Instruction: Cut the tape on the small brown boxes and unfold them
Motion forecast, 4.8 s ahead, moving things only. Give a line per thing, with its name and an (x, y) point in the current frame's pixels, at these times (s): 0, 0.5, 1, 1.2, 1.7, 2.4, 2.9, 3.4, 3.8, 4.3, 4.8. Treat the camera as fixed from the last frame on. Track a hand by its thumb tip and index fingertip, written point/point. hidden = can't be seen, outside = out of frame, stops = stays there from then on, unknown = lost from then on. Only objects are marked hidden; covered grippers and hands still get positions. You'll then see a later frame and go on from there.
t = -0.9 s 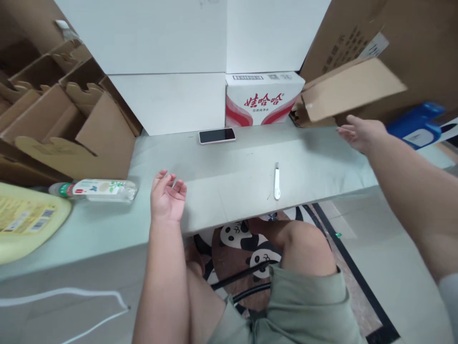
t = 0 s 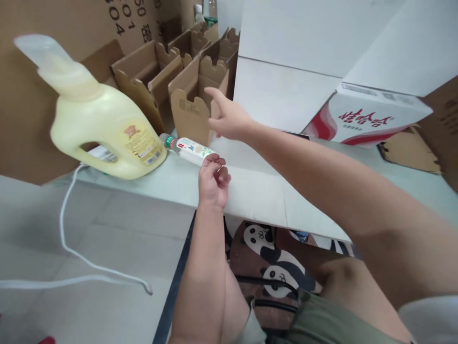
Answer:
small brown cardboard box: (198, 100) (224, 93) (317, 190) (319, 192) (302, 195) (274, 177) (304, 148) (309, 169) (316, 176) (307, 176) (308, 177)
left hand: (224, 167)/(216, 159) (226, 166)/(222, 164) (262, 160)/(263, 149) (278, 165)/(287, 156) (300, 167)/(288, 160) (259, 155)/(256, 153) (277, 161)/(283, 173) (282, 173)/(286, 192) (302, 187)/(294, 197) (328, 202)/(334, 187) (321, 199)/(328, 186)
right hand: (216, 125)/(207, 100) (251, 95)/(254, 100) (370, 192)/(367, 189) (350, 192)/(378, 180) (366, 195)/(354, 191) (351, 193)/(328, 188) (358, 215)/(380, 178) (364, 202)/(360, 177) (364, 203)/(359, 182) (358, 205)/(348, 193) (345, 206)/(348, 196)

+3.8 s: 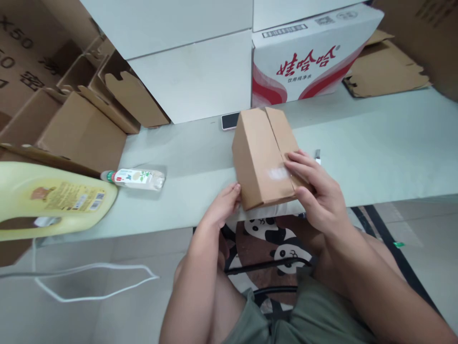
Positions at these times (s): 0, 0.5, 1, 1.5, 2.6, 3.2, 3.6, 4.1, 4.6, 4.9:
small brown cardboard box: (266, 158) (251, 165) (252, 166) (254, 165) (256, 165) (256, 167) (240, 154) (242, 154) (254, 157) (255, 155)
white utility knife: (318, 157) (318, 157) (316, 173) (376, 182) (316, 233) (369, 226) (300, 174) (317, 156) stops
left hand: (244, 181)/(246, 192) (245, 203)/(254, 180) (242, 199)/(251, 180) (250, 198)/(259, 177) (255, 199)/(259, 176) (243, 198)/(250, 175) (207, 179)/(210, 166) (211, 176)/(210, 174) (202, 177)/(205, 169) (209, 174)/(207, 181)
right hand: (289, 187)/(281, 163) (285, 191)/(273, 180) (310, 177)/(313, 164) (335, 190)/(326, 177) (296, 208)/(290, 212) (346, 206)/(339, 199) (304, 177)/(297, 162) (282, 183)/(277, 171) (278, 182)/(292, 163) (303, 168)/(296, 173)

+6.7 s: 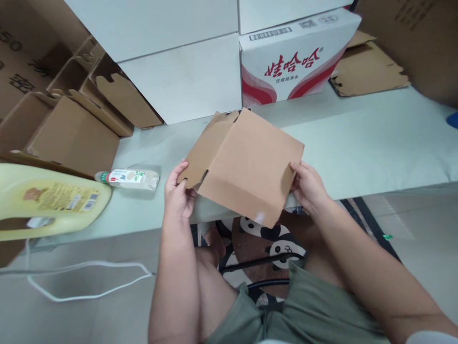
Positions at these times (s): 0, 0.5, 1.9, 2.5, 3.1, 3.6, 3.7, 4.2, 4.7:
small brown cardboard box: (243, 167) (251, 175) (363, 102) (417, 19) (363, 66) stops
small brown cardboard box: (60, 136) (60, 136) (60, 136) (60, 136) (60, 136) (60, 136) (60, 136) (67, 134) (145, 80)
white utility knife: (296, 152) (296, 152) (296, 152) (296, 152) (270, 166) (30, 207) (51, 177) (10, 152) (92, 133)
left hand: (194, 178)/(185, 165) (202, 181)/(200, 175) (181, 167)/(191, 176) (187, 170)/(191, 175) (160, 183)/(172, 183) (100, 200)/(125, 199) (99, 200)/(123, 199) (99, 200)/(121, 199) (81, 220)/(98, 222)
right hand: (288, 163)/(290, 167) (297, 169)/(295, 160) (368, 167)/(361, 170) (375, 96)/(378, 100) (284, 173)/(288, 152) (139, 181)/(140, 176) (91, 172)/(82, 168) (64, 152)/(60, 149) (175, 121)/(172, 115)

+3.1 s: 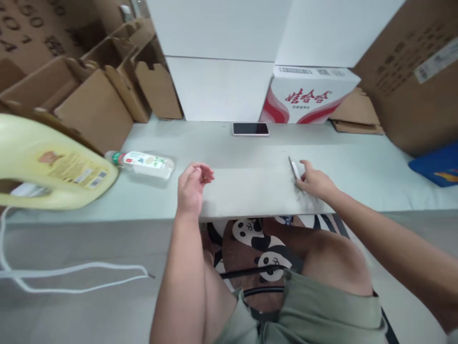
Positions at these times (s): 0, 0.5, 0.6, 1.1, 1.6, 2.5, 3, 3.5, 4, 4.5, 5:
small brown cardboard box: (72, 105) (72, 105) (72, 105) (88, 105) (195, 78) (249, 175) (251, 180) (253, 180) (252, 180) (246, 177) (237, 157)
white utility knife: (295, 170) (141, 153) (108, 138) (53, 108) (213, 106) (349, 167) (344, 167) (331, 168) (332, 167) (333, 174) (351, 181)
left hand: (201, 167)/(205, 171) (142, 172)/(160, 177) (138, 172)/(157, 177) (136, 172)/(153, 177) (106, 191)/(122, 196) (226, 167)/(223, 154) (230, 166)/(224, 156) (234, 171)/(229, 174) (238, 179)/(234, 178) (233, 180)/(232, 178) (216, 167)/(222, 170)
right hand: (292, 182)/(295, 165) (167, 164)/(170, 159) (121, 146)/(111, 141) (94, 121)/(92, 117) (228, 116)/(229, 111) (310, 175)/(309, 164) (306, 174)/(293, 169) (296, 173)/(292, 156) (295, 173)/(286, 162) (300, 169)/(291, 157) (292, 186)/(279, 160)

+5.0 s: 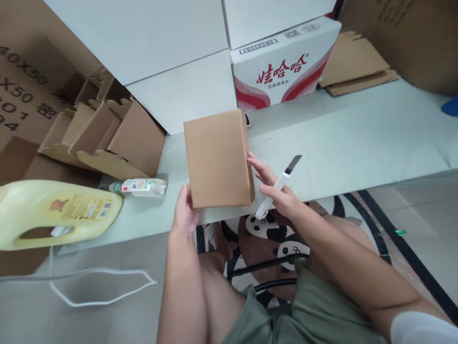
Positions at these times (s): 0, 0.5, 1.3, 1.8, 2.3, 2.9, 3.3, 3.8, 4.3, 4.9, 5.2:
small brown cardboard box: (218, 160) (247, 167) (239, 180) (245, 179) (246, 178) (245, 178) (245, 179) (230, 176) (236, 163) (234, 161) (241, 165)
white utility knife: (279, 186) (295, 187) (274, 171) (274, 173) (270, 195) (262, 202) (272, 205) (282, 166) hidden hidden hidden
left hand: (187, 182)/(201, 179) (224, 182)/(227, 178) (211, 185)/(219, 172) (220, 186)/(225, 173) (222, 187)/(227, 172) (222, 187)/(227, 173) (220, 186)/(226, 173) (204, 186)/(205, 172) (194, 179)/(195, 172) (187, 176)/(190, 171) (186, 180)/(192, 174)
right hand: (257, 186)/(243, 160) (263, 194)/(242, 182) (273, 163)/(280, 166) (291, 163)/(256, 149) (252, 186)/(250, 181) (247, 192)/(243, 192) (255, 196)/(251, 199) (272, 165)/(272, 152) (268, 185)/(255, 172) (261, 170)/(263, 165) (278, 156)/(281, 165)

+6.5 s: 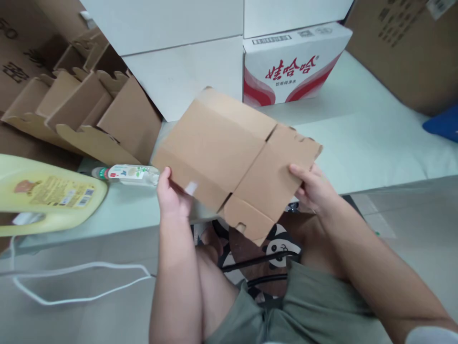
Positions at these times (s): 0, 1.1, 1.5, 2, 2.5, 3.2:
small brown cardboard box: (235, 162) (338, 69) stops
small brown cardboard box: (111, 120) (111, 120) (111, 120) (129, 104) (234, 173) (222, 185)
left hand: (169, 165)/(178, 165) (156, 171)/(165, 180) (127, 184)/(138, 187) (108, 197)/(122, 203) (144, 185)/(164, 160) (170, 177)/(188, 161)
right hand: (291, 167)/(291, 169) (253, 180)/(253, 176) (123, 153)/(103, 136) (142, 111)/(143, 106) (259, 165)/(259, 154) (268, 172)/(261, 167)

